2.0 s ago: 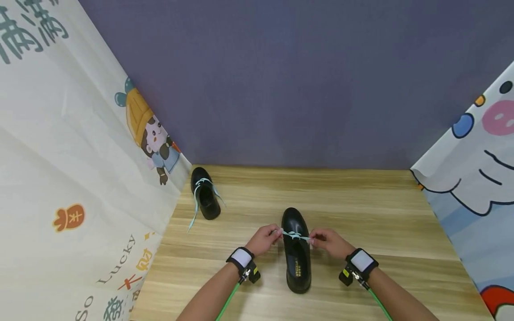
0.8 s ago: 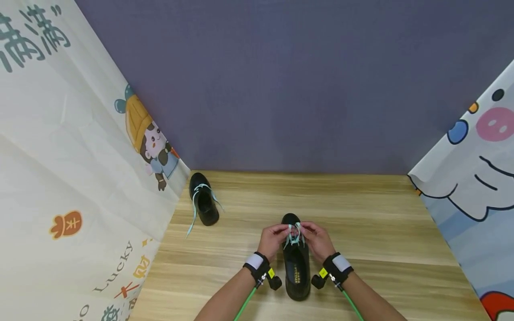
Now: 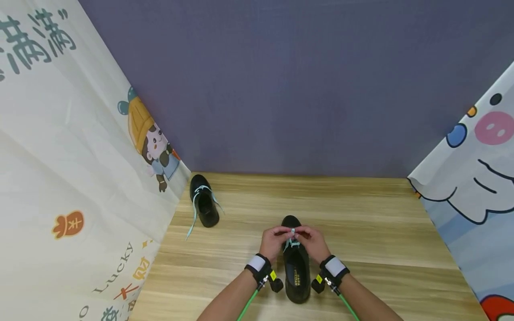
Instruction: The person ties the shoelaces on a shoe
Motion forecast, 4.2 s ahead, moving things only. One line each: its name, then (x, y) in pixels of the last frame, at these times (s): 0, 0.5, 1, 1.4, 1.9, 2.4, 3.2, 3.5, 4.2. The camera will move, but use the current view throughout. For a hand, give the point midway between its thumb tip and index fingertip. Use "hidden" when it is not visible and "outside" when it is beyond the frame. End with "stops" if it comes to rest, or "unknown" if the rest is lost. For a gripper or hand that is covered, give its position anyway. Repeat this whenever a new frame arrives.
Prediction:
left hand: (296, 233) (294, 233) (296, 235) (295, 236) (296, 238) (295, 239) (285, 241) (280, 242) (277, 244)
right hand: (297, 234) (295, 237) (297, 239) (297, 238) (296, 241) (296, 245) (306, 248) (307, 249) (310, 253)

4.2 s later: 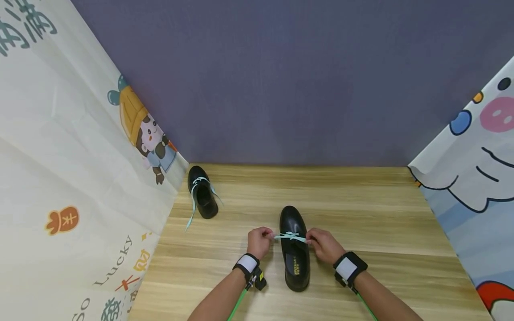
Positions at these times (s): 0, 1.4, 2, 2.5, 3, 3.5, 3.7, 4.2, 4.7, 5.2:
black leather shoe with light blue laces: (295, 248) (293, 247) (310, 227) (330, 210) (347, 203) (355, 195) stops
left hand: (276, 236) (289, 231) (280, 230) (279, 232) (278, 231) (272, 227) (267, 223) (234, 194) (221, 192) (213, 197)
right hand: (310, 244) (288, 255) (308, 231) (331, 214) (348, 204) (357, 197) (357, 197) (356, 201) (347, 214) (343, 222)

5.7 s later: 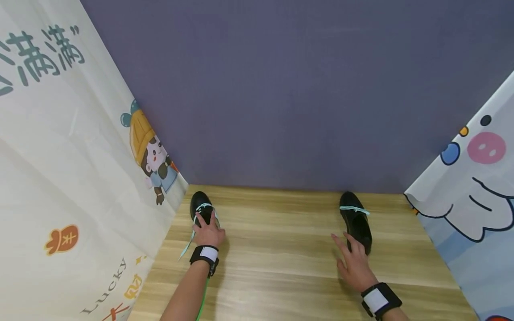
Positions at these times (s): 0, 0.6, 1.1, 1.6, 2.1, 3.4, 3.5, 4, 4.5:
black leather shoe with light blue laces: (203, 213) (211, 218) (221, 224) (248, 240) (271, 260) (292, 285) stops
left hand: (218, 222) (228, 228) (238, 237) (267, 257) (293, 280) (284, 261) (284, 265) (287, 275) (280, 275)
right hand: (340, 250) (337, 249) (335, 250) (334, 250) (333, 250) (292, 263) (291, 266) (301, 272) (309, 275)

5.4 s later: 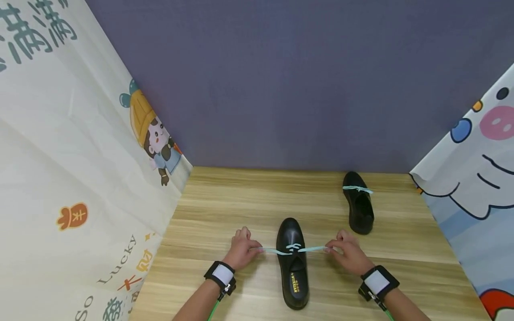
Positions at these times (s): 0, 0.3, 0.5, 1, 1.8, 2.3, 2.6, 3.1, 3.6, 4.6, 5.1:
left hand: (265, 252) (267, 242) (268, 239) (277, 231) (295, 237) (294, 233) (293, 232) (292, 233) (293, 232) (286, 237) (266, 249)
right hand: (329, 253) (329, 249) (328, 244) (318, 227) (301, 236) (295, 236) (293, 236) (292, 240) (296, 235) (308, 240) (333, 244)

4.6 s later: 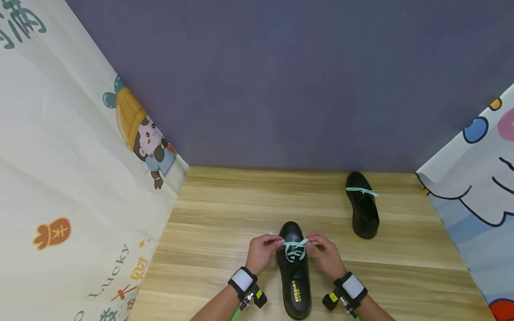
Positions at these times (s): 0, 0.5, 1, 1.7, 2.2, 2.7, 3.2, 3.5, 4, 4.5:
left hand: (286, 242) (265, 254) (258, 256) (285, 257) (293, 267) (290, 263) (282, 265) (284, 264) (284, 255) (293, 247)
right hand: (309, 246) (335, 249) (346, 255) (314, 256) (307, 263) (306, 265) (313, 267) (318, 267) (315, 262) (307, 247)

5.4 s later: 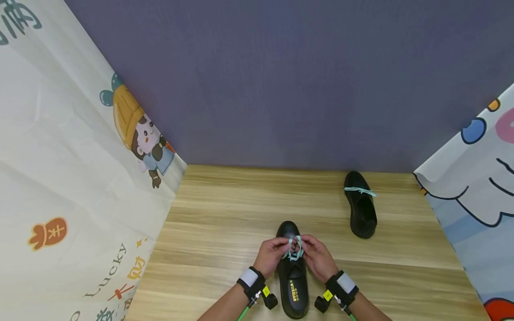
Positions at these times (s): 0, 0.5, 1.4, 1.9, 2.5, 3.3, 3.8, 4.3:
left hand: (295, 246) (295, 248) (293, 241) (295, 243) (295, 246) (293, 247) (287, 250) (279, 253)
right hand: (301, 243) (302, 244) (299, 242) (296, 248) (295, 252) (292, 257) (301, 262) (306, 265)

